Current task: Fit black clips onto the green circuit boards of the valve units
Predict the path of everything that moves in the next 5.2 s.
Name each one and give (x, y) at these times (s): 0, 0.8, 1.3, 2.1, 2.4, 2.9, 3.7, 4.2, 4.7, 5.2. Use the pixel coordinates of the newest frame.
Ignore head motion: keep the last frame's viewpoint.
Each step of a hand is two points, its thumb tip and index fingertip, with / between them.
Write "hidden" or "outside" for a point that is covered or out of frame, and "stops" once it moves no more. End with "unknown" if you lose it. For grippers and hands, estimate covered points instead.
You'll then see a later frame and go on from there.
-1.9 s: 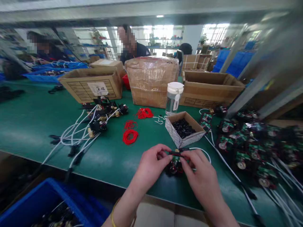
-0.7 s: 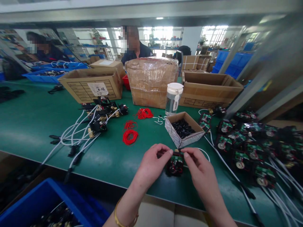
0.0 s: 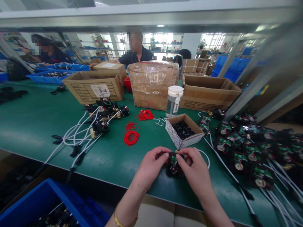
left hand: (169, 155)/(172, 153) (169, 160)/(171, 153) (169, 158)/(171, 153) (173, 155)/(172, 156) (172, 156)/(175, 154) (169, 164)/(175, 154) (169, 175)/(175, 154) (170, 177)/(174, 154) (169, 179)/(175, 154) (170, 175)/(174, 154)
right hand: (179, 155)/(178, 155) (178, 153)/(178, 155) (178, 154)/(178, 155) (179, 155)/(177, 156) (183, 158)/(178, 154) (186, 164)/(178, 155) (185, 175)/(178, 155) (180, 177)/(179, 155) (182, 177)/(179, 154) (196, 153)/(189, 145)

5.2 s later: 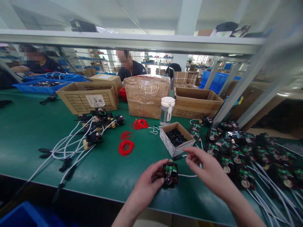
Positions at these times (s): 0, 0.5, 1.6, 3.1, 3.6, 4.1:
small black clip: hidden hidden (190, 178) (182, 174) (178, 175) hidden
right hand: (187, 159)/(181, 152) (170, 137)/(172, 135) (192, 178)/(186, 172) (185, 175)/(182, 172) (180, 175)/(179, 171) (175, 176)/(175, 179)

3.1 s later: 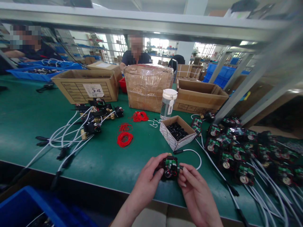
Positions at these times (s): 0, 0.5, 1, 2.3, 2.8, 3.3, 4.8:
valve unit with green circuit board and white cable: (170, 168) (170, 167) (169, 167) (178, 176) (187, 169) (208, 160) hidden
left hand: (161, 171)/(169, 155) (162, 171)/(169, 156) (162, 172)/(169, 156) (169, 175)/(167, 161) (179, 169)/(173, 152) (198, 160)/(196, 148) (26, 191)/(31, 183)
right hand: (184, 169)/(181, 165) (180, 169)/(178, 165) (174, 169)/(173, 172) (180, 185)/(179, 159) (209, 188)/(212, 192) (235, 190)/(227, 186) unknown

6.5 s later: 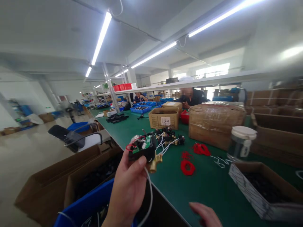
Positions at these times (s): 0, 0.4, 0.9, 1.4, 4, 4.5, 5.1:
valve unit with green circuit board and white cable: (143, 149) (199, 181) (232, 214) outside outside stops
short red wire: hidden hidden hidden hidden hidden (192, 157) (241, 200)
left hand: (145, 156)/(139, 142) (209, 191)/(192, 171) outside/(221, 197) outside/(237, 206) (191, 177)/(189, 178) (191, 159)/(193, 164) (246, 190)/(238, 200)

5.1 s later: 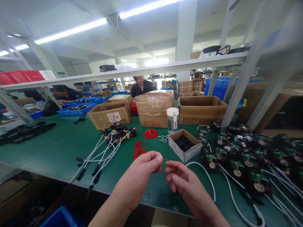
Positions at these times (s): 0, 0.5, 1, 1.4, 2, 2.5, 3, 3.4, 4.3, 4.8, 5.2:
short red wire: (162, 166) (171, 181) (180, 196) (179, 188) (179, 192) (178, 189) (177, 181) (175, 178) hidden hidden hidden
left hand: (164, 157)/(162, 166) (173, 189)/(172, 178) (185, 200)/(183, 193) (179, 195)/(178, 191) (176, 193)/(175, 188) (174, 189)/(175, 189) (171, 182)/(174, 182) (169, 180)/(173, 180) (169, 173)/(171, 174) (167, 176)/(171, 175) (169, 173)/(175, 172)
right hand: (170, 175)/(167, 166) (185, 203)/(184, 204) (183, 197)/(182, 197) (183, 195)/(180, 190) (181, 201)/(182, 204) (184, 191)/(182, 194) (183, 180)/(182, 183) (182, 178)/(180, 182) (181, 171)/(180, 173) stops

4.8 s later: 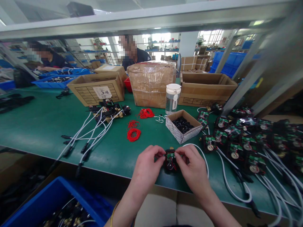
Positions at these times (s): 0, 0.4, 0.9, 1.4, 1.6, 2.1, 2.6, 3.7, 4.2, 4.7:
left hand: (162, 157)/(167, 157) (165, 155)/(172, 154) (167, 155)/(176, 154) (163, 153)/(168, 154) (164, 155)/(169, 153) (164, 154)/(168, 156) (165, 154)/(167, 156) (166, 153)/(169, 151) stops
right hand: (178, 153)/(176, 156) (177, 155)/(175, 157) (177, 155)/(176, 158) (178, 154)/(176, 157) (178, 153)/(176, 156) (178, 153)/(176, 154) (178, 152)/(177, 153) (176, 149)/(177, 150) (175, 150)/(175, 150) (175, 152)/(174, 151)

